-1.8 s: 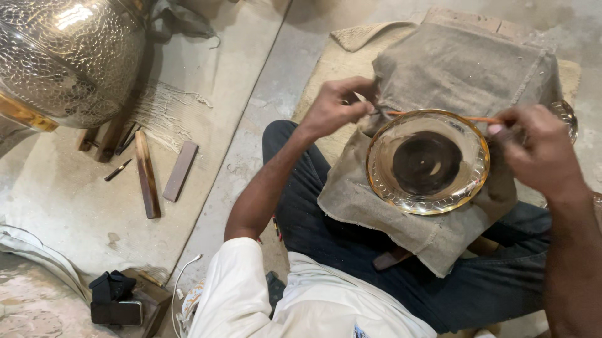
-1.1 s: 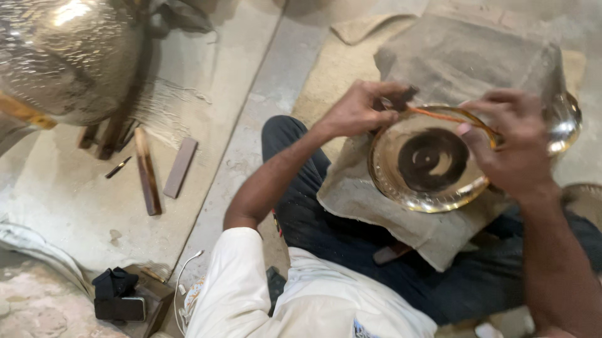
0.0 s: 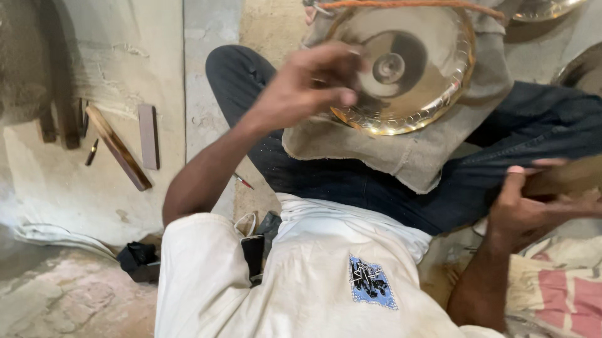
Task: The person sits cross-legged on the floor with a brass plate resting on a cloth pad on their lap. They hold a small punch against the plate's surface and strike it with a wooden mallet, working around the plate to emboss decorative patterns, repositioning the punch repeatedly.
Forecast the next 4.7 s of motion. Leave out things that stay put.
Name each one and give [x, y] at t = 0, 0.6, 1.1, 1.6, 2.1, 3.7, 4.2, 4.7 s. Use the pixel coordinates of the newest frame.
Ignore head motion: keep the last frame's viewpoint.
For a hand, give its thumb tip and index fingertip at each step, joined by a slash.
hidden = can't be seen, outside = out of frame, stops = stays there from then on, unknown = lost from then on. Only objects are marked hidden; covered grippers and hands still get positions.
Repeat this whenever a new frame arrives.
wooden mallet stick: [567, 177] [527, 132] [528, 123] [549, 88] [513, 114] [461, 168] stops
short dark metal punch: [340, 71] [219, 171] [233, 179] hidden hidden hidden hidden hidden
red-tipped metal punch: [241, 179] [241, 179] [241, 179] [241, 156] [241, 154] [225, 55] [214, 60] [216, 58]
shiny brass plate: [546, 6] [546, 6] [546, 6] [546, 6] [546, 6] hidden [591, 6] hidden
left hand: [350, 100]/[356, 59] [229, 177]/[219, 163] [242, 172]/[239, 176] [246, 159]/[245, 166] [246, 162]/[243, 164] [212, 72]/[210, 77] [200, 75]/[197, 78] [202, 71]/[199, 76]
right hand: [510, 177]/[560, 172] [501, 149]/[513, 146] [498, 143]/[509, 144] [485, 145]/[497, 148] [453, 165]/[467, 154] unknown

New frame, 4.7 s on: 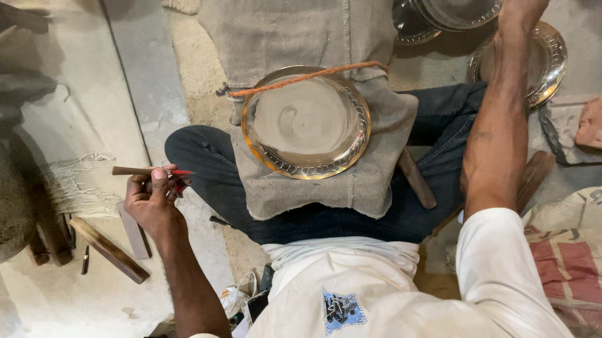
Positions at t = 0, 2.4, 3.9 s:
wooden mallet stick: [415, 177] [415, 177] [474, 120]
red-tipped metal punch: [151, 172] [158, 146] [334, 138]
left hand: [158, 167]/[157, 170] [167, 149]/[165, 144] [326, 153]/[337, 140]

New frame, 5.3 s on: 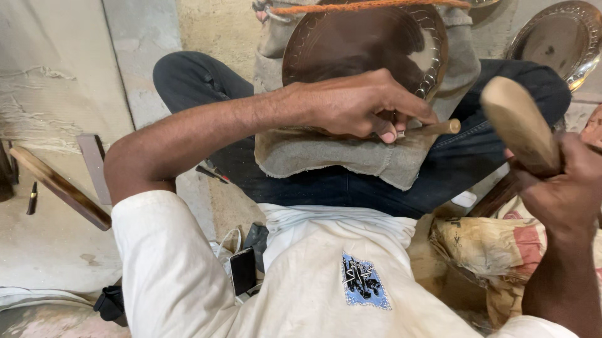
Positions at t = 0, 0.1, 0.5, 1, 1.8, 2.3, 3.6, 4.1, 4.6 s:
wooden mallet stick: [522, 127] [569, 158] [537, 151] [516, 145] [487, 130] [516, 126] [523, 159] [504, 181] [442, 175]
red-tipped metal punch: [425, 131] [426, 133] [424, 140] [426, 131] [418, 124] [420, 125] [412, 141] [406, 147] [398, 151]
left hand: [396, 139]/[438, 120] [396, 141]/[439, 125] [396, 139]/[432, 133] [398, 136]/[432, 123] [391, 136]/[432, 115] [392, 134]/[425, 115] [380, 138]/[416, 128] [378, 144]/[404, 142] [366, 145]/[397, 138]
right hand: [507, 157]/[540, 154] [515, 155]/[539, 158] [514, 160]/[531, 157] [515, 157]/[534, 147] [485, 145]/[498, 141] [478, 145]/[498, 140] [467, 166]/[494, 155] [438, 185]/[472, 173] [428, 186]/[453, 179]

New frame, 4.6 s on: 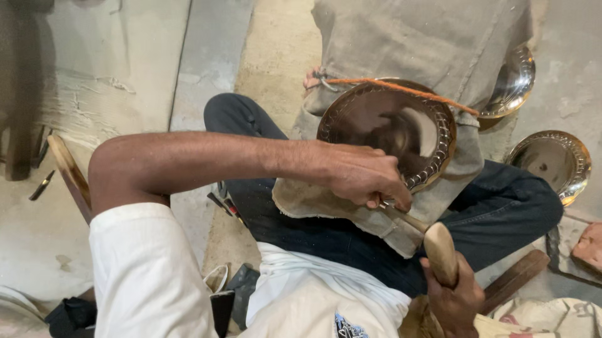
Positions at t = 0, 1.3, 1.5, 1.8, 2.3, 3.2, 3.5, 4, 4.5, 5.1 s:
wooden mallet stick: [442, 255] [485, 224] [474, 216] [467, 210] [453, 195] [509, 216] [559, 222] [478, 213] [500, 212] [470, 197]
red-tipped metal punch: [405, 218] [400, 190] [398, 185] [396, 181] [410, 183] [431, 198] [428, 199] [421, 198] [421, 192] [410, 187]
left hand: [377, 206]/[406, 206] [368, 189]/[400, 180] [368, 187]/[399, 176] [368, 182]/[395, 174] [385, 192]/[412, 175] [400, 203]/[437, 189] [397, 201]/[432, 192] [394, 201]/[427, 188] [387, 193]/[422, 184] [385, 193]/[413, 174]
right hand: [426, 265]/[451, 263] [427, 248]/[447, 240] [428, 241]/[452, 225] [435, 234]/[459, 216] [431, 226]/[461, 206] [530, 227]/[549, 216] [514, 222]/[536, 218] [503, 219]/[517, 219] [503, 226]/[513, 208] [491, 221]/[505, 199]

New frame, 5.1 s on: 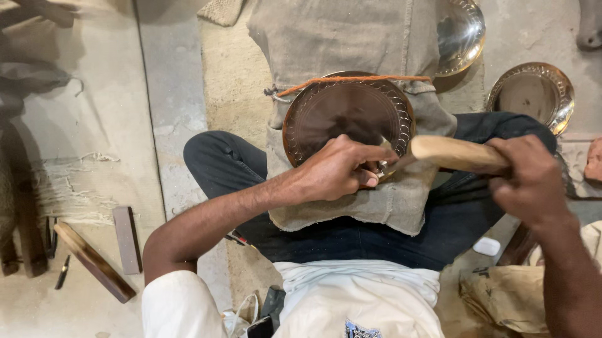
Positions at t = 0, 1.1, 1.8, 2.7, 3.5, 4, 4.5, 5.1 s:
wooden mallet stick: [463, 156] [485, 145] [550, 167] [561, 158] [499, 153] [521, 166] [539, 176] [535, 156]
red-tipped metal punch: [396, 167] [416, 166] [425, 170] [411, 160] [400, 164] [432, 171] [436, 169] [437, 161]
left hand: [375, 180]/[395, 154] [398, 184]/[423, 158] [399, 183]/[425, 160] [387, 177]/[407, 153] [388, 180]/[404, 154] [411, 179]/[438, 158] [412, 179]/[434, 156] [403, 174]/[430, 155]
right hand: [490, 173]/[496, 147] [494, 182]/[519, 155] [549, 183]/[558, 184] [531, 181]/[542, 167] [523, 186]/[530, 157] [537, 186]/[555, 175] [544, 182]/[560, 176] [523, 179]/[537, 177]

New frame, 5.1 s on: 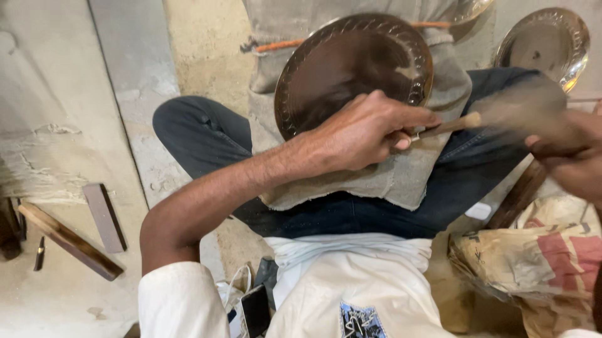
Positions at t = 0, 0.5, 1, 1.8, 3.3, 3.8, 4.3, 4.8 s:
orange cord: [296, 42] [296, 42] [296, 42] [419, 27] [357, 65] stops
wooden mallet stick: [536, 117] [512, 102] [511, 46] outside [584, 166] [525, 157] [568, 149] [497, 112]
red-tipped metal punch: [442, 128] [416, 114] [353, 119] [305, 2] [430, 152] [432, 148] [425, 136] [410, 129]
left hand: [404, 143]/[435, 121] [392, 137]/[410, 109] [362, 122]/[370, 90] [296, 43]/[299, 8] [404, 159]/[443, 141] [403, 158]/[441, 136] [393, 151]/[427, 122] [384, 144]/[410, 112]
right hand: [521, 142]/[535, 139] [515, 146]/[518, 135] [496, 96]/[508, 75] [437, 15]/outside [545, 175]/[559, 179] [531, 169]/[543, 159] [524, 162]/[541, 158] [511, 134]/[518, 128]

